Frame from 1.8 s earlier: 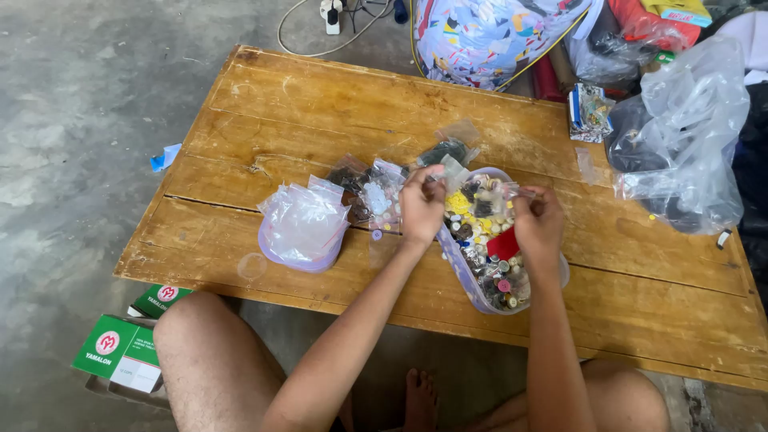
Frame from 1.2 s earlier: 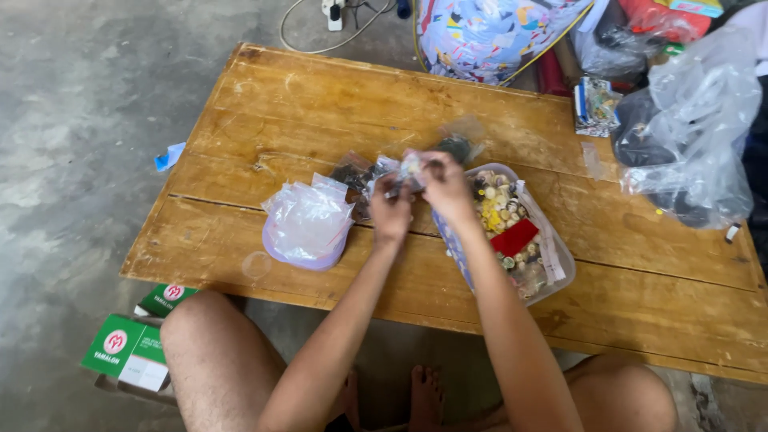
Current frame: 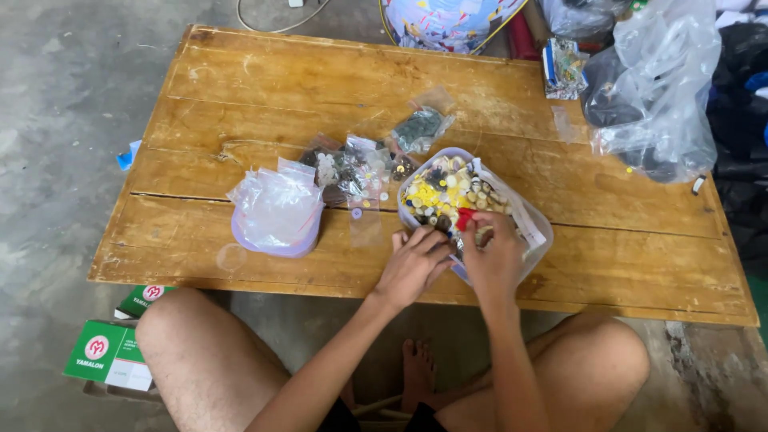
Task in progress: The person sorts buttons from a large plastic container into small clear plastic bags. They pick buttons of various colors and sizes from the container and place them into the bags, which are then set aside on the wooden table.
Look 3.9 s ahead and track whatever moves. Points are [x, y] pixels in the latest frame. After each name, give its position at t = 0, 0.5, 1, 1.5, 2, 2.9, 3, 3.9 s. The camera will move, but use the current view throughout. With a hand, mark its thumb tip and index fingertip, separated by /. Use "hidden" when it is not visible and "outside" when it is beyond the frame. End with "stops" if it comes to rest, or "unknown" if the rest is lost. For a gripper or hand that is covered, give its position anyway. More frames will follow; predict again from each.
large plastic container of buttons: [474, 216] [478, 218] [480, 234] [474, 212] stops
red ribbon: [466, 220] [467, 221] [462, 205] [435, 179] [434, 161] [368, 99] [372, 105] [375, 112]
left hand: [451, 264]/[449, 257] [454, 262]/[458, 255] [453, 248]/[458, 226] [426, 203]/[430, 171] [424, 173]/[432, 155] [375, 123]/[366, 106] [371, 125]/[342, 72] [430, 170]/[438, 174]
right hand: [471, 222]/[475, 215] [471, 220]/[475, 215] [468, 200]/[466, 197] [447, 184]/[441, 176] [448, 182]/[443, 180] [464, 190]/[470, 166] [465, 197]/[471, 164] [506, 181]/[507, 176]

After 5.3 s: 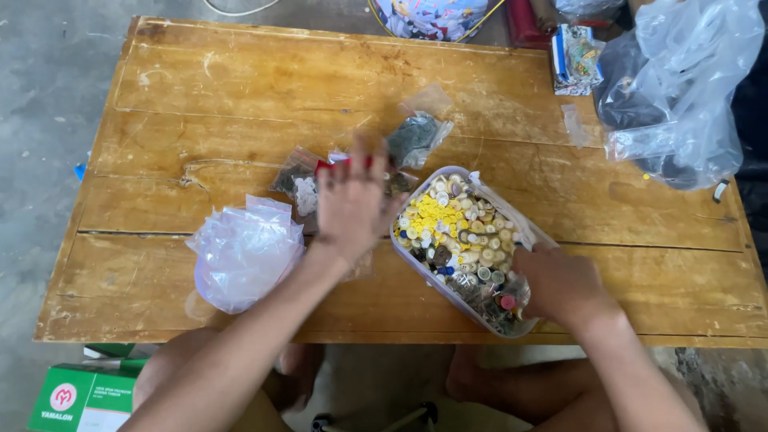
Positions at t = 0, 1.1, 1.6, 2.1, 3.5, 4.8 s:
pink button: hidden [433, 209] [363, 169] [303, 135] stops
small bag of metal buttons: hidden [428, 165] [349, 134] stops
small bag of dark buttons: hidden [503, 309] [497, 310] [495, 309] [328, 175] [328, 175]
left hand: [405, 198]/[381, 144] [441, 219]/[443, 217] [352, 137]/[340, 124] [403, 257]/[389, 246] [297, 259]/[288, 205] [222, 198]/[232, 207]
right hand: [528, 319]/[521, 273] [432, 171]/[430, 168] [502, 310]/[498, 287] [505, 320]/[494, 290] [466, 235]/[460, 223] [413, 295]/[432, 276]

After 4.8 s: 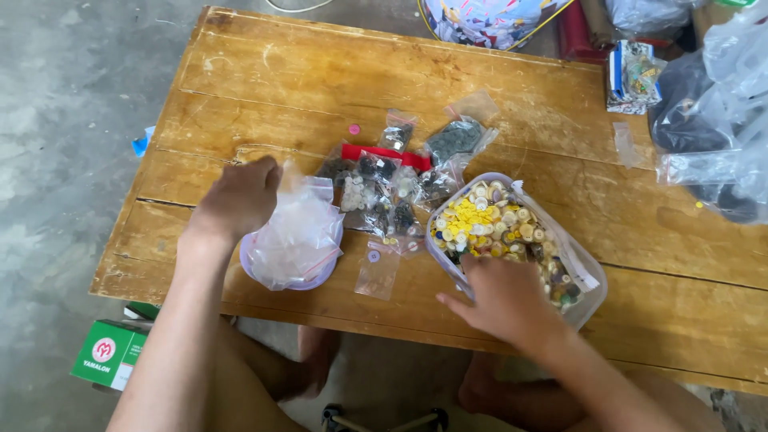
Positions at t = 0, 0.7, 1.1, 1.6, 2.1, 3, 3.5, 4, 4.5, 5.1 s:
purple lid with stack of empty bags: [292, 238] [330, 252] [325, 243] stops
clear zip bag for yellow buttons: hidden hidden [385, 207] [458, 244] [458, 232] [457, 238] [461, 242] [441, 237] [446, 204] [455, 197]
tiny crumpled clear bag: [288, 178] [237, 211] stops
left hand: [275, 180]/[282, 190] [314, 206]/[321, 219] [369, 178]/[378, 192] [466, 201]/[457, 207] [472, 186]/[484, 231] [461, 195]/[472, 244] [472, 211]/[496, 225] [476, 188]/[492, 217] [456, 165]/[477, 193] [483, 210]/[483, 193]
right hand: [445, 295]/[465, 279] [443, 247]/[456, 248] [478, 240]/[488, 235] [471, 215]/[460, 224] [465, 222]/[464, 186] [477, 240]/[467, 231] [469, 245]/[464, 236] [467, 218]/[471, 212] [483, 270]/[481, 237] [505, 235]/[493, 227]

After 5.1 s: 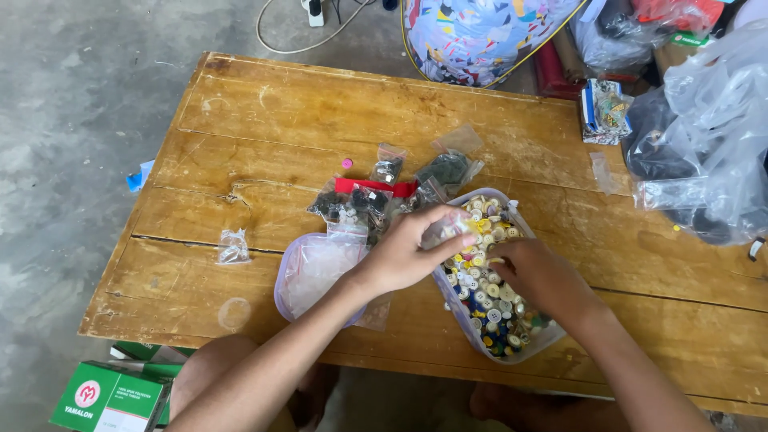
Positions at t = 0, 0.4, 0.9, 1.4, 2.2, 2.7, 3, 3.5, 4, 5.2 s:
clear zip bag for yellow buttons: [444, 230] [428, 228] [435, 216] [434, 231] [431, 221] [443, 242] [444, 246] [444, 243] [442, 244] [455, 252]
left hand: [471, 242]/[471, 226] [433, 186]/[462, 210] [450, 223]/[452, 200] [443, 247]/[449, 209] [448, 233]/[445, 202] [450, 263]/[450, 233] [451, 271]/[452, 243] [459, 267]/[452, 235] [458, 264]/[451, 236] [486, 242]/[474, 221]
right hand: [494, 264]/[482, 256] [489, 253]/[482, 246] [459, 233]/[456, 208] [460, 230]/[455, 223] [488, 230]/[474, 230] [478, 238]/[465, 226] [478, 243]/[454, 225] [472, 246]/[454, 223] [475, 245]/[457, 221] [482, 276]/[483, 260]

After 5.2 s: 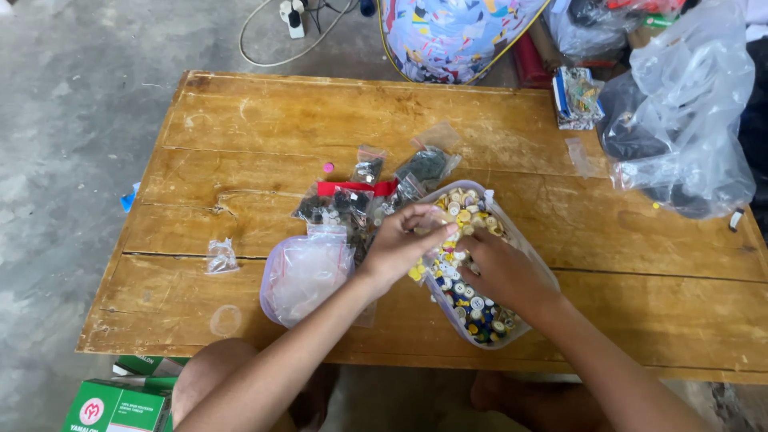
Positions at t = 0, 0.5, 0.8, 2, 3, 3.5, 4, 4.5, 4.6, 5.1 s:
clear zip bag for yellow buttons: [427, 244] [422, 244] [414, 220] [412, 206] [412, 220] [415, 224] [418, 221] [419, 232] [412, 229] [390, 203]
left hand: [454, 231]/[444, 212] [447, 212]/[451, 211] [424, 193]/[433, 188] [386, 175]/[422, 163] [431, 227]/[420, 197] [437, 240]/[425, 207] [435, 242]/[425, 205] [434, 242]/[436, 217] [436, 236]/[448, 225] [377, 166]/[416, 195]
right hand: [460, 266]/[460, 251] [454, 254]/[452, 232] [448, 248]/[441, 237] [428, 228]/[427, 229] [455, 217]/[454, 206] [436, 221]/[431, 205] [445, 220]/[438, 218] [455, 222]/[444, 218] [446, 220]/[434, 217] [436, 238]/[430, 222]

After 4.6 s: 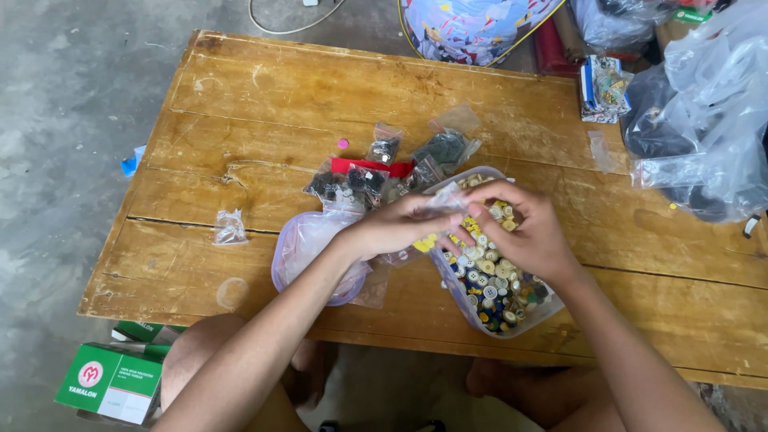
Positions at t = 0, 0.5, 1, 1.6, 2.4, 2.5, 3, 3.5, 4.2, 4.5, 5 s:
clear zip bag for yellow buttons: [440, 214] [418, 185] [423, 188] [426, 191] [429, 195] [431, 197] [433, 204] [443, 221] [446, 216] [447, 215] [464, 208]
left hand: [468, 222]/[477, 212] [409, 146]/[444, 179] [423, 156]/[445, 174] [433, 160]/[451, 167] [446, 170]/[452, 169] [446, 174]/[449, 171] [452, 216]/[444, 190] [454, 244]/[451, 217] [457, 235]/[452, 208] [459, 233]/[454, 206] [467, 228]/[472, 215]
right hand: [478, 206]/[465, 202] [455, 226]/[451, 209] [468, 235]/[470, 235] [449, 231]/[441, 216] [460, 230]/[453, 222] [457, 231]/[452, 222] [504, 195]/[484, 189] [487, 225]/[460, 203] [474, 217]/[463, 182] [473, 213]/[461, 188] [489, 200]/[480, 189]

